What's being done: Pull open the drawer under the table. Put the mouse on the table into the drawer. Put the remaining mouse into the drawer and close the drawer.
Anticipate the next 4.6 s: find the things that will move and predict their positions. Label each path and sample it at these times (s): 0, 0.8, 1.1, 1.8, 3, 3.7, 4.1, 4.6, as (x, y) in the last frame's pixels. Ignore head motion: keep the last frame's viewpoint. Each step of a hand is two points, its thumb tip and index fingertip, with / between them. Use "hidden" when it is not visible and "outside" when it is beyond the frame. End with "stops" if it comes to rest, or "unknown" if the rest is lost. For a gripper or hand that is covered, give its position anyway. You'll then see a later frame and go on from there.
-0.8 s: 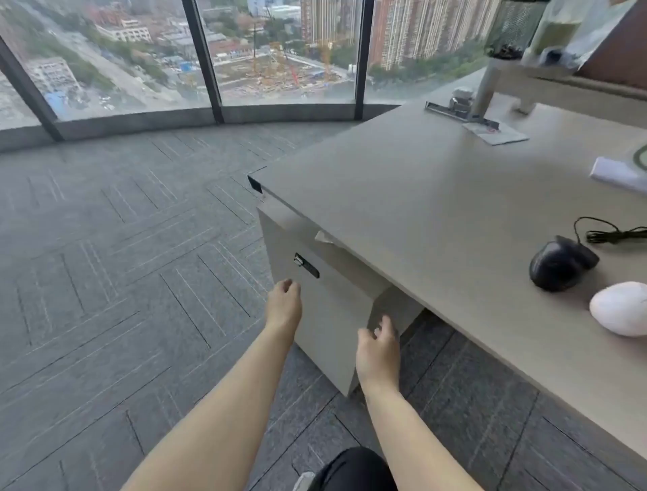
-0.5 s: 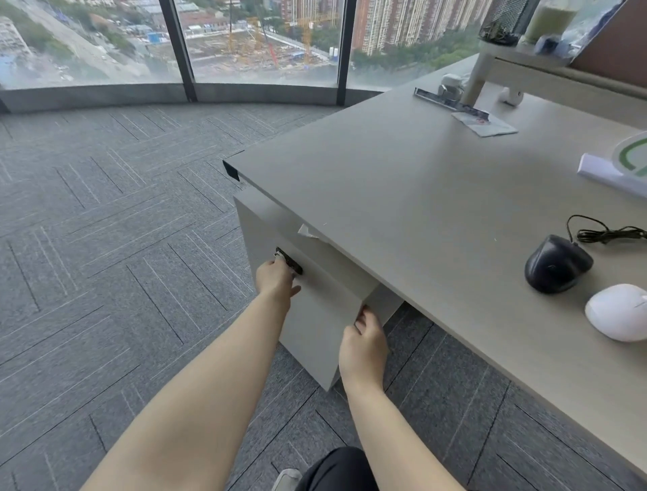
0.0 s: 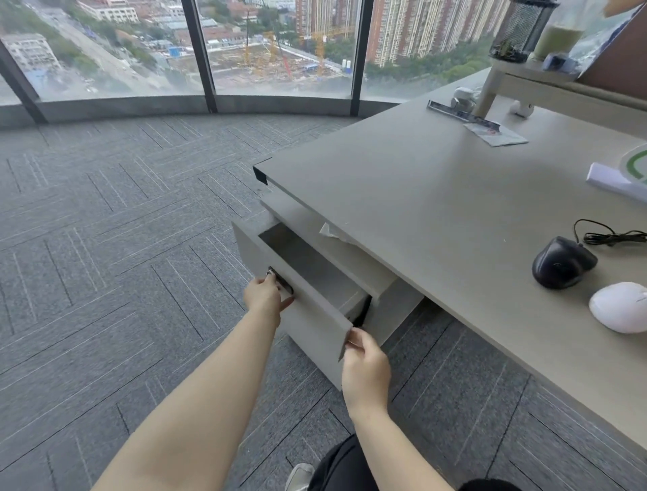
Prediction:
gray wooden drawer: (301, 278) (248, 333) stops
black wired mouse: (563, 262) (563, 262) (563, 262) (586, 262) (258, 241) (255, 298) (250, 318) (250, 318)
white wireless mouse: (621, 307) (621, 307) (621, 307) (596, 304) (321, 261) hidden hidden (313, 310)
left hand: (274, 278)/(276, 279) (134, 375)/(143, 374) (139, 336)/(151, 319) (588, 270)/(584, 240) (268, 253)/(254, 227) (252, 290)/(247, 284) (403, 226)/(410, 215) outside
right hand: (352, 350)/(344, 327) (222, 489)/(194, 481) (303, 414)/(279, 409) (632, 291)/(618, 274) (314, 272)/(322, 241) (304, 292)/(301, 273) (491, 236)/(466, 223) outside

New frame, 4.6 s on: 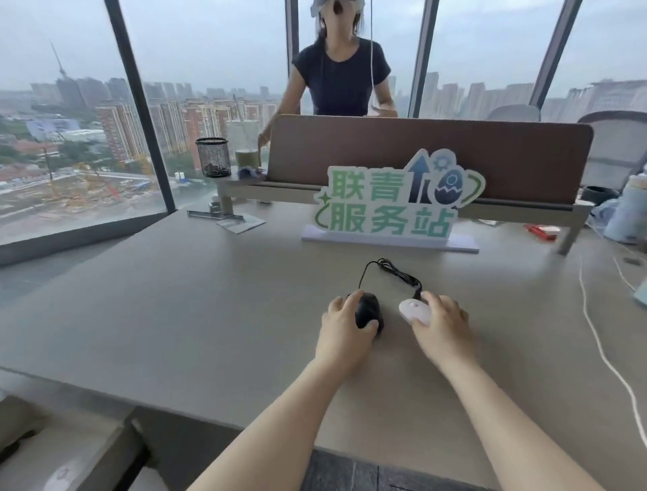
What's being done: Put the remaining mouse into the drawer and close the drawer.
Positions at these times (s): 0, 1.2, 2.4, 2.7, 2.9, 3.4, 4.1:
gray wooden drawer: (61, 450) (61, 450) (61, 450) (61, 450) outside outside (99, 426)
black wired mouse: (368, 312) outside outside outside outside outside hidden
white wireless mouse: (416, 312) outside outside outside outside outside hidden
left hand: (376, 322)/(364, 292) outside outside outside outside outside (34, 468)/(29, 444)
right hand: (418, 320)/(424, 299) outside/(3, 370) outside outside outside outside (95, 467)/(151, 427)

